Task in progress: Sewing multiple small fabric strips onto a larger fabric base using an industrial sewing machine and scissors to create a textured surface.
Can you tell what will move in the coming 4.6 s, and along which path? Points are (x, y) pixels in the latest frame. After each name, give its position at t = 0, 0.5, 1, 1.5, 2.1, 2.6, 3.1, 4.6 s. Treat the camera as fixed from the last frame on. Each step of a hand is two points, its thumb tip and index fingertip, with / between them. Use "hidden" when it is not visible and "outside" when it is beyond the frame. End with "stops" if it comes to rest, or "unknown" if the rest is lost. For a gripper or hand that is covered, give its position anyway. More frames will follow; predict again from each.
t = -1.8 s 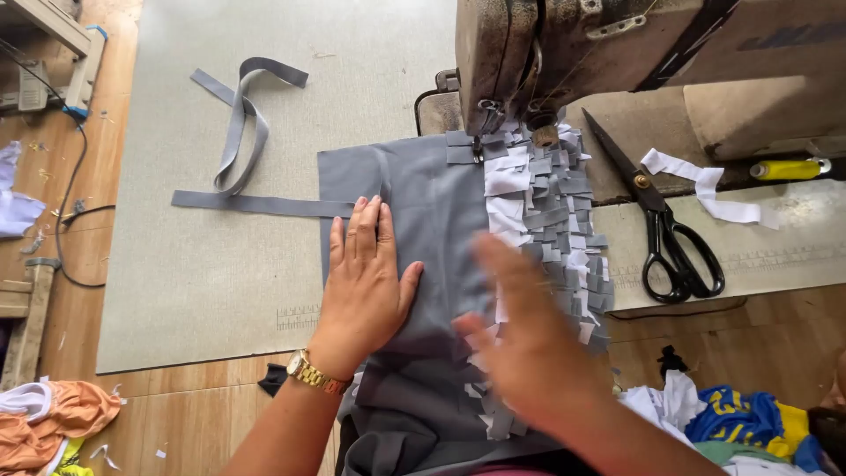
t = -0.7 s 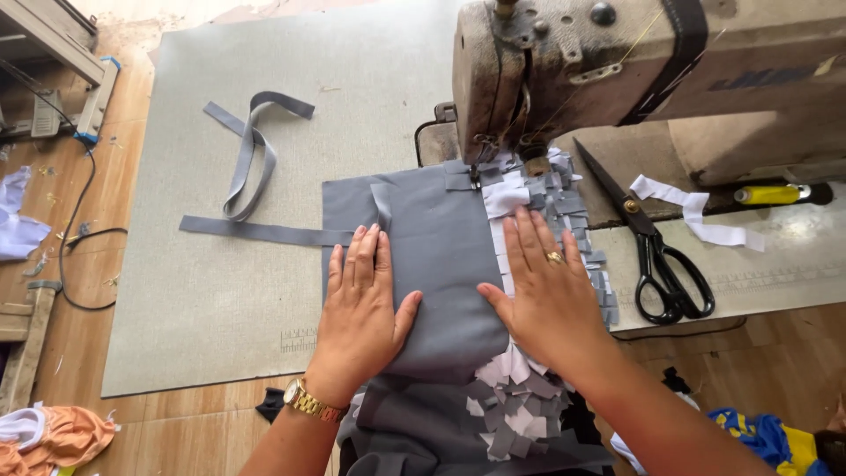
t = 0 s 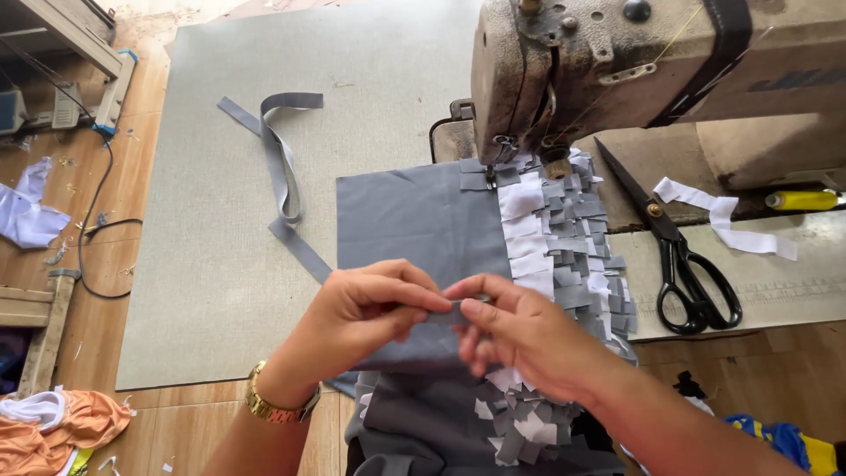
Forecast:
black tailor scissors: (666, 234) (666, 234) (666, 234) (666, 234) (666, 234) (666, 234) (666, 234) (512, 281)
gray fabric strip: (324, 274) (353, 261) (360, 249) (368, 239) (367, 235) (363, 231) (359, 230) (318, 256)
left hand: (417, 316)/(447, 308) (443, 198)/(456, 199) (451, 207)/(464, 196) (474, 233)/(483, 200) (468, 240)/(479, 198) (468, 235)/(479, 192) (468, 231)/(477, 187) (397, 187)/(411, 188)
right hand: (465, 308)/(447, 301) (504, 195)/(504, 186) (512, 185)/(524, 182) (513, 216)/(505, 195) (513, 219)/(505, 193) (512, 220)/(507, 192) (514, 213)/(504, 186) (556, 302)/(527, 339)

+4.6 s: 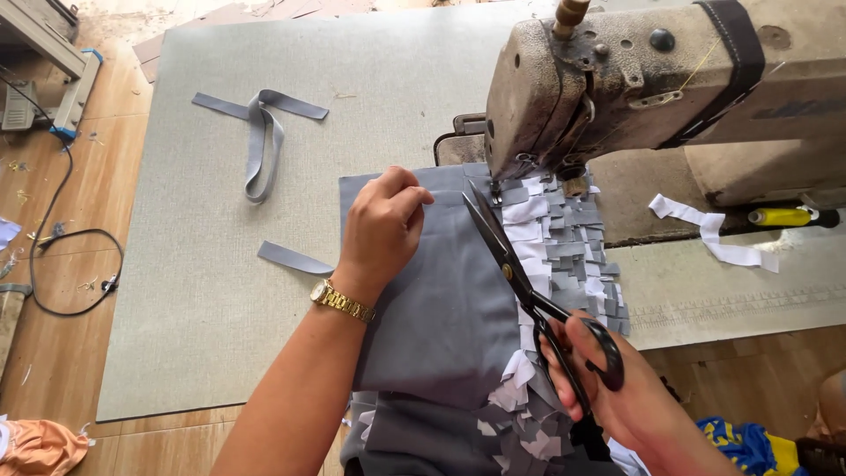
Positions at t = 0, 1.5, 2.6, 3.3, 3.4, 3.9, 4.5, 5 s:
black tailor scissors: (525, 294) (678, 283) (679, 247) stops
gray fabric strip: (330, 270) (307, 269) (342, 281) (369, 296) (423, 288) (374, 241) (396, 227) (395, 225)
gray fabric base with sewn gray and white strips: (473, 288) (473, 288) (485, 291) (492, 287) stops
left hand: (411, 200)/(427, 201) (375, 210)/(377, 196) (411, 294)/(414, 288) (450, 300)/(453, 288) (467, 298)/(456, 266) (458, 215)/(462, 215) (483, 246)/(496, 218) (479, 251)/(494, 220)
right hand: (575, 314)/(544, 352) (665, 325)/(692, 326) (494, 309)/(534, 243) (485, 301)/(481, 295) (499, 274)/(500, 265) (530, 207)/(536, 194) (522, 238)/(511, 217) (523, 242)/(514, 216)

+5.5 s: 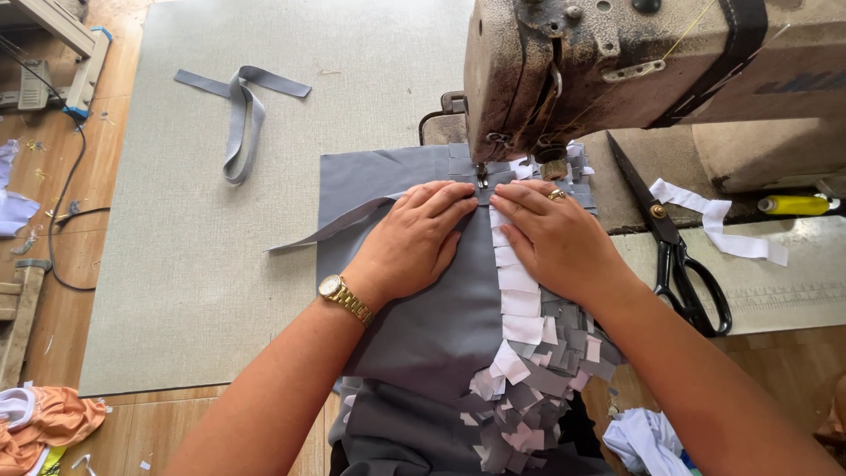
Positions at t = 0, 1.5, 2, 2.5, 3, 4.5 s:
black tailor scissors: (668, 235) (668, 235) (661, 244) (543, 322) (507, 280) (662, 243)
gray fabric strip: (368, 208) (359, 199) (409, 185) (367, 195) (366, 199) (339, 267)
left hand: (457, 237)/(472, 207) (450, 219)/(456, 181) (387, 188)/(397, 182) (406, 183)/(405, 187) (400, 199)/(401, 198) (378, 276)/(400, 256)
right hand: (504, 227)/(495, 203) (528, 221)/(523, 184) (668, 299)/(677, 280) (621, 358)/(564, 352) (541, 306)/(529, 327) (651, 319)/(666, 270)

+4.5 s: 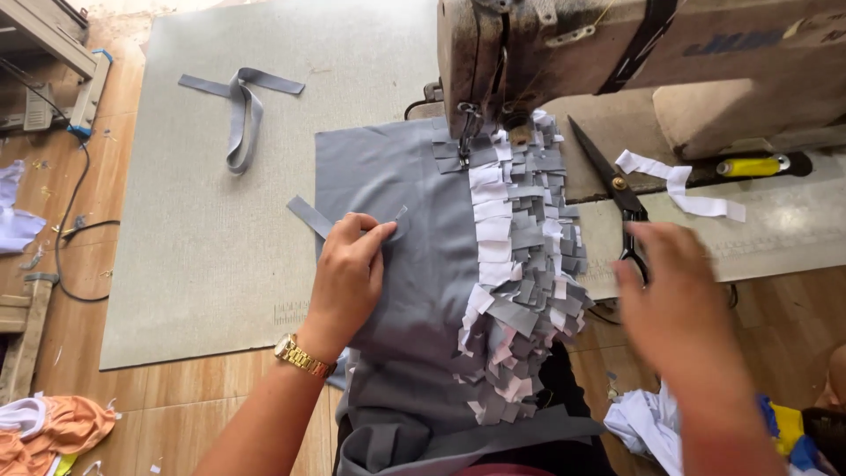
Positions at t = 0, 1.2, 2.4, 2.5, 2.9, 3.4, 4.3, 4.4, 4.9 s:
gray fabric strip: (337, 235) (357, 243) (439, 179) (443, 178) (429, 177) (436, 177) (453, 172) stops
left hand: (373, 243)/(392, 223) (394, 238)/(413, 212) (424, 180)/(428, 166) (425, 179)/(426, 162) (457, 212)/(464, 177) (451, 213)/(461, 175) (447, 212)/(460, 177) stops
right hand: (620, 266)/(633, 224) (480, 306)/(465, 246) (482, 172)/(490, 166) (480, 168)/(490, 163) (499, 198)/(490, 175) (502, 185)/(505, 183) (500, 191)/(481, 179) stops

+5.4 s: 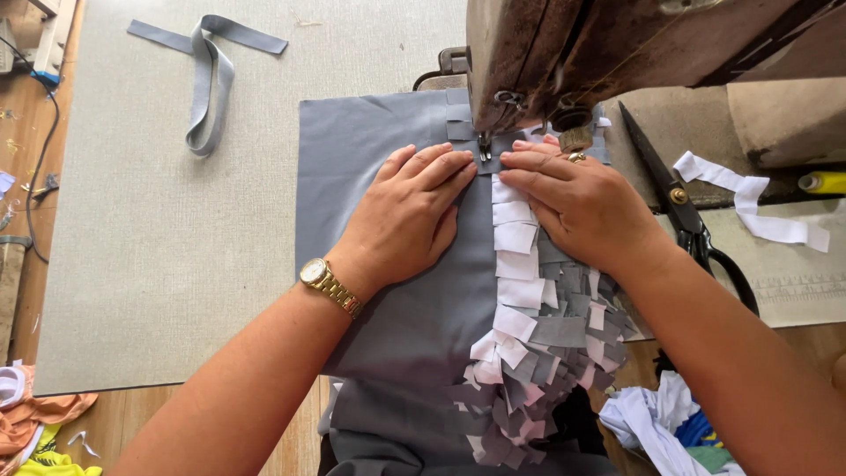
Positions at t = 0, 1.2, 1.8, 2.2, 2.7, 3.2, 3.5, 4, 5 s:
black tailor scissors: (689, 221) (680, 276) (529, 275) (529, 290) (720, 226) (694, 208) stops
gray fabric strip: (469, 164) (403, 157) (401, 155) (390, 173) (420, 183) (442, 204) (461, 263) (453, 173) (482, 176)
left hand: (453, 213)/(472, 170) (370, 166)/(390, 164) (354, 161)/(378, 171) (348, 163)/(370, 174) (403, 177)/(434, 170) (405, 211)/(462, 193) (418, 256)/(490, 264) (420, 161)/(436, 161) (448, 195)/(470, 183)
right hand: (522, 188)/(500, 173) (734, 384)/(697, 336) (592, 301)/(544, 328) (556, 332)/(554, 345) (690, 280)/(728, 285) (681, 279)/(713, 258) (567, 250)/(544, 218) (518, 167)/(524, 169) (508, 218)/(521, 160)

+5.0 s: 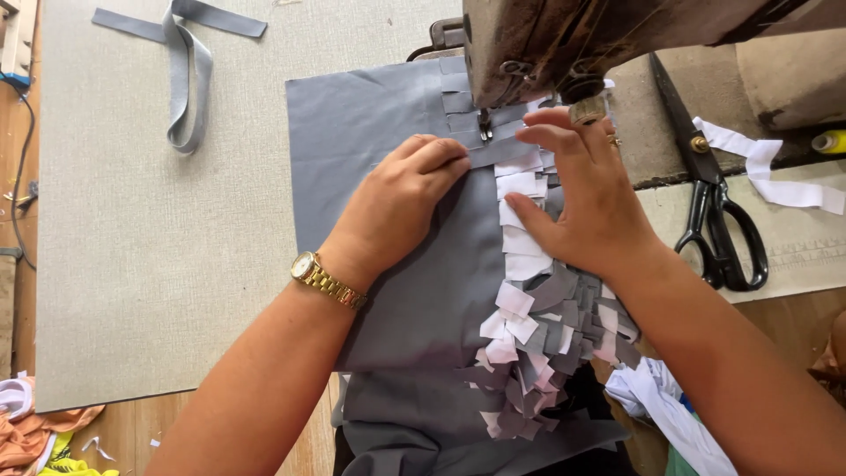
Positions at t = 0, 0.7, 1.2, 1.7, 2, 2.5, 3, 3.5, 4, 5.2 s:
black tailor scissors: (707, 172) (707, 172) (707, 172) (707, 172) (707, 172) (707, 172) (696, 215) (540, 266) (523, 250) (706, 175)
gray fabric strip: (482, 155) (447, 163) (442, 164) (437, 153) (432, 150) (437, 137) (428, 132) (416, 132) (406, 138) (404, 245)
gray fabric base with sewn gray and white strips: (460, 227) (468, 235) (469, 236) (464, 230) (463, 231) (456, 230) (447, 231) (447, 231) (447, 231) (464, 251)
left hand: (448, 177)/(470, 163) (462, 201)/(493, 168) (461, 203)/(481, 168) (463, 192)/(478, 155) (459, 187)/(474, 150) (424, 141)/(425, 126) (392, 132)/(397, 129) (399, 122)/(377, 148) (397, 130)/(373, 150) (393, 270)/(387, 275)
right hand: (512, 198)/(523, 135) (512, 187)/(499, 173) (511, 189)/(503, 170) (513, 177)/(502, 159) (510, 170)/(499, 154) (666, 218)/(699, 174) (750, 304)/(716, 271) (628, 290)/(567, 318) (564, 282)/(557, 314) (546, 397)/(537, 346)

